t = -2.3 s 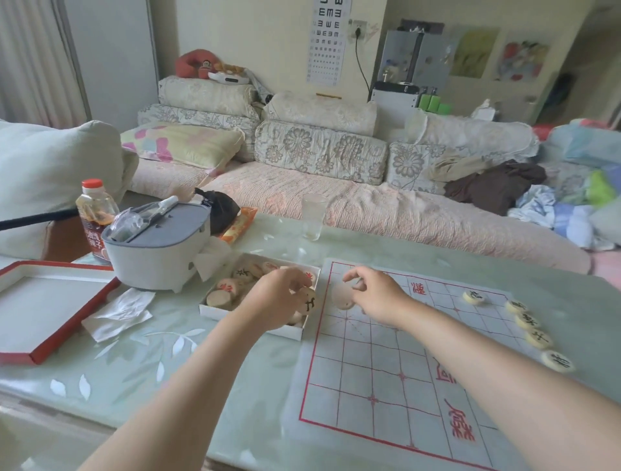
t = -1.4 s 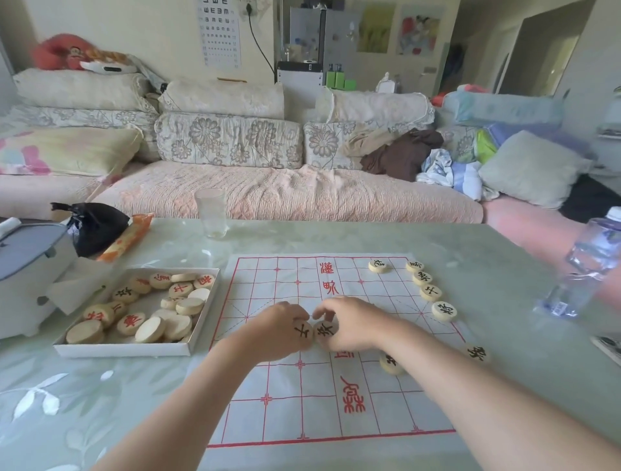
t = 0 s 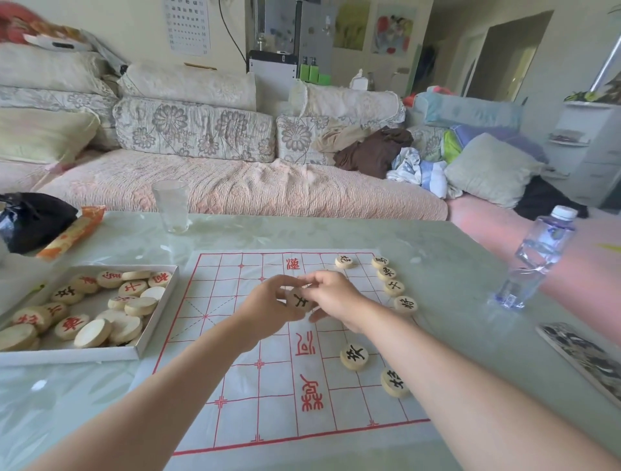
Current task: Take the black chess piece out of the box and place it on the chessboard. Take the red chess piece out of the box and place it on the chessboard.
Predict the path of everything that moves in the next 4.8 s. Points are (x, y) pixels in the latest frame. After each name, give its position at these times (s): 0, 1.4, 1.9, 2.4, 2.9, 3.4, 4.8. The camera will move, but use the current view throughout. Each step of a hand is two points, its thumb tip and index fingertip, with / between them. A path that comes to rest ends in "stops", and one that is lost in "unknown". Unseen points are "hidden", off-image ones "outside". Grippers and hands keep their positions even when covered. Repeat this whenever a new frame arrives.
black advisor chess piece (士): (301, 299) (416, 324) stops
left hand: (303, 311)/(302, 283) (359, 365)/(363, 349) (292, 312)/(295, 299) (114, 296)/(123, 282) (37, 312)/(46, 288) (10, 302)/(31, 288) (32, 295)/(45, 271)
right hand: (298, 289)/(293, 286) (418, 322)/(423, 327) (320, 301)/(314, 301) (147, 295)/(136, 292) (82, 290)/(65, 274) (61, 291)/(80, 274) (108, 295)/(92, 300)

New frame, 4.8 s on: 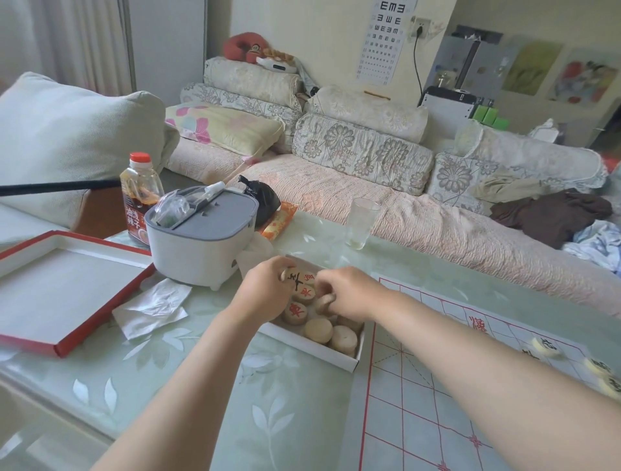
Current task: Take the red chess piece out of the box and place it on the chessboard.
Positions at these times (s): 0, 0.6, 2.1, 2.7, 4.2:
black soldier chess piece (卒): (293, 281) (394, 325) (368, 335) (443, 352) outside
red horse chess piece (馬): (324, 302) (435, 367) (362, 427) stops
left hand: (287, 277)/(296, 260) (396, 319)/(407, 306) (386, 362)/(386, 320) (478, 382)/(474, 347) outside
right hand: (332, 298)/(321, 298) (435, 376)/(448, 366) (374, 449)/(371, 422) (473, 364)/(466, 356) outside

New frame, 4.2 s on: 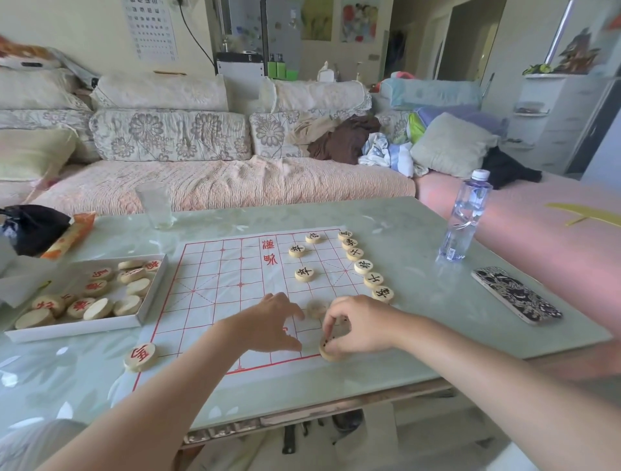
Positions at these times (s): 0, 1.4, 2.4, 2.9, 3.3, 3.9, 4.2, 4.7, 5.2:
red soldier chess piece (兵): hidden (113, 276) (126, 275) (183, 257) (247, 256) (238, 258) stops
red soldier chess piece (兵): hidden hidden (82, 286) (114, 268) (185, 270) (201, 265) (206, 266) (233, 275) hidden
left hand: (303, 343)/(305, 313) (99, 301)/(107, 292) (94, 286)/(101, 269) (124, 272)/(134, 258) (191, 269)/(196, 258) (210, 265)/(204, 261) (208, 262)/(209, 264) (162, 290)/(171, 283) (111, 284)/(124, 275)
right hand: (325, 347)/(324, 335) (121, 289)/(129, 281) (121, 279)/(126, 272) (166, 260)/(174, 254) (234, 258)/(238, 252) (224, 269)/(216, 259) (210, 282)/(216, 267) (234, 282)/(239, 274) (193, 283)/(189, 283)

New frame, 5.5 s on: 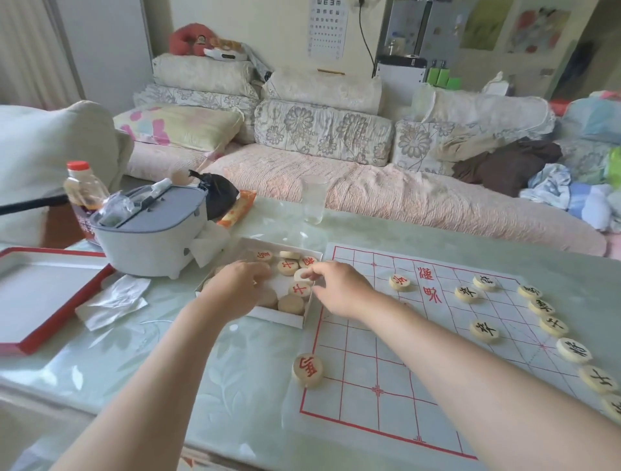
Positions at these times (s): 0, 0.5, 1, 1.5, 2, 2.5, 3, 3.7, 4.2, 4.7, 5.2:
red soldier chess piece (兵): hidden hidden (290, 276) (260, 276) (292, 275) (367, 310) (383, 322) (437, 337) (406, 364) stops
black chariot chess piece (車): hidden (290, 302) (287, 303) (287, 303) (322, 282) (408, 349) (411, 362) (409, 359) (397, 322) (461, 327) (547, 345)
left hand: (264, 285)/(273, 272) (270, 289)/(276, 276) (282, 280)/(288, 268) (246, 274)/(266, 255) (287, 274)/(292, 259) (371, 304)/(372, 295) (380, 320)/(380, 310) (422, 370)/(422, 340) (413, 334)/(405, 307) (482, 346)/(474, 315) (555, 357)/(551, 343)
right hand: (313, 285)/(301, 276) (290, 303)/(283, 293) (295, 286)/(289, 272) (296, 304)/(272, 288) (308, 292)/(311, 274) (403, 358)/(392, 338) (392, 347)/(390, 307) (433, 345)/(440, 329) (417, 374)/(410, 343) (479, 332)/(463, 319) (545, 369)/(537, 332)

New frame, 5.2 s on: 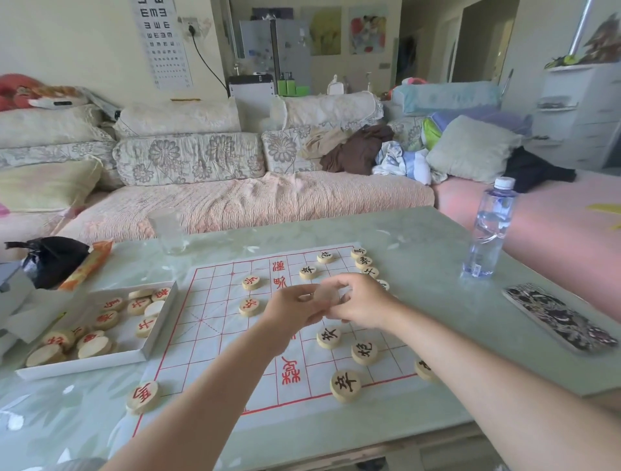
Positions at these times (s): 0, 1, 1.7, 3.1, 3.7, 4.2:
black chariot chess piece (車): (330, 294) (355, 239) (352, 244) stops
red advisor chess piece (仕): (147, 325) (147, 325) (147, 325) (139, 323) (87, 319) (91, 315)
red advisor chess piece (仕): (139, 305) (139, 305) (139, 305) (139, 305) (139, 305) (125, 318)
left hand: (329, 302)/(328, 292) (332, 253)/(330, 252) (296, 253)/(292, 248) (103, 334)/(104, 336) (65, 317)/(76, 304) (70, 316)/(84, 301)
right hand: (324, 313)/(318, 287) (348, 241)/(355, 237) (303, 239)/(299, 241) (122, 327)/(130, 314) (132, 309)/(124, 299) (103, 330)/(112, 314)

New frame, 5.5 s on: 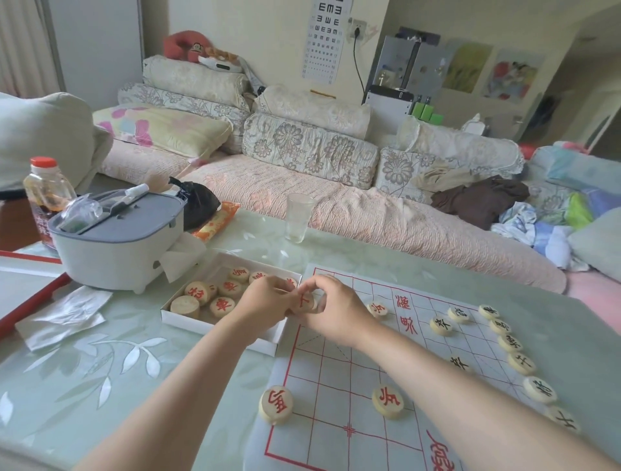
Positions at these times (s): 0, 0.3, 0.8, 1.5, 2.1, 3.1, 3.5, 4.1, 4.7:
red advisor chess piece (仕): (304, 301) (304, 320) (298, 346) (298, 346) (298, 346) (298, 346) (298, 346) (298, 346) hidden
red general chess piece (帥): hidden (278, 305) (278, 305) (257, 300) (256, 307) (317, 314) (298, 322) (303, 323) (309, 324)
red cannon chess piece (炮): hidden hidden hidden (234, 310) (233, 318) (280, 308) (279, 306) (348, 325) (358, 423)
left hand: (300, 294)/(297, 295) (266, 310)/(275, 298) (246, 313)/(248, 306) (226, 305)/(243, 301) (221, 306)/(235, 294) (275, 295)/(285, 292) (271, 297)/(281, 288) (343, 317)/(338, 313) (303, 352)/(317, 345)
right hand: (292, 314)/(300, 298) (293, 333)/(304, 320) (291, 312)/(288, 315) (254, 296)/(265, 306) (262, 316)/(255, 292) (307, 319)/(322, 313) (298, 314)/(303, 319) (336, 338)/(348, 324) (361, 444)/(358, 413)

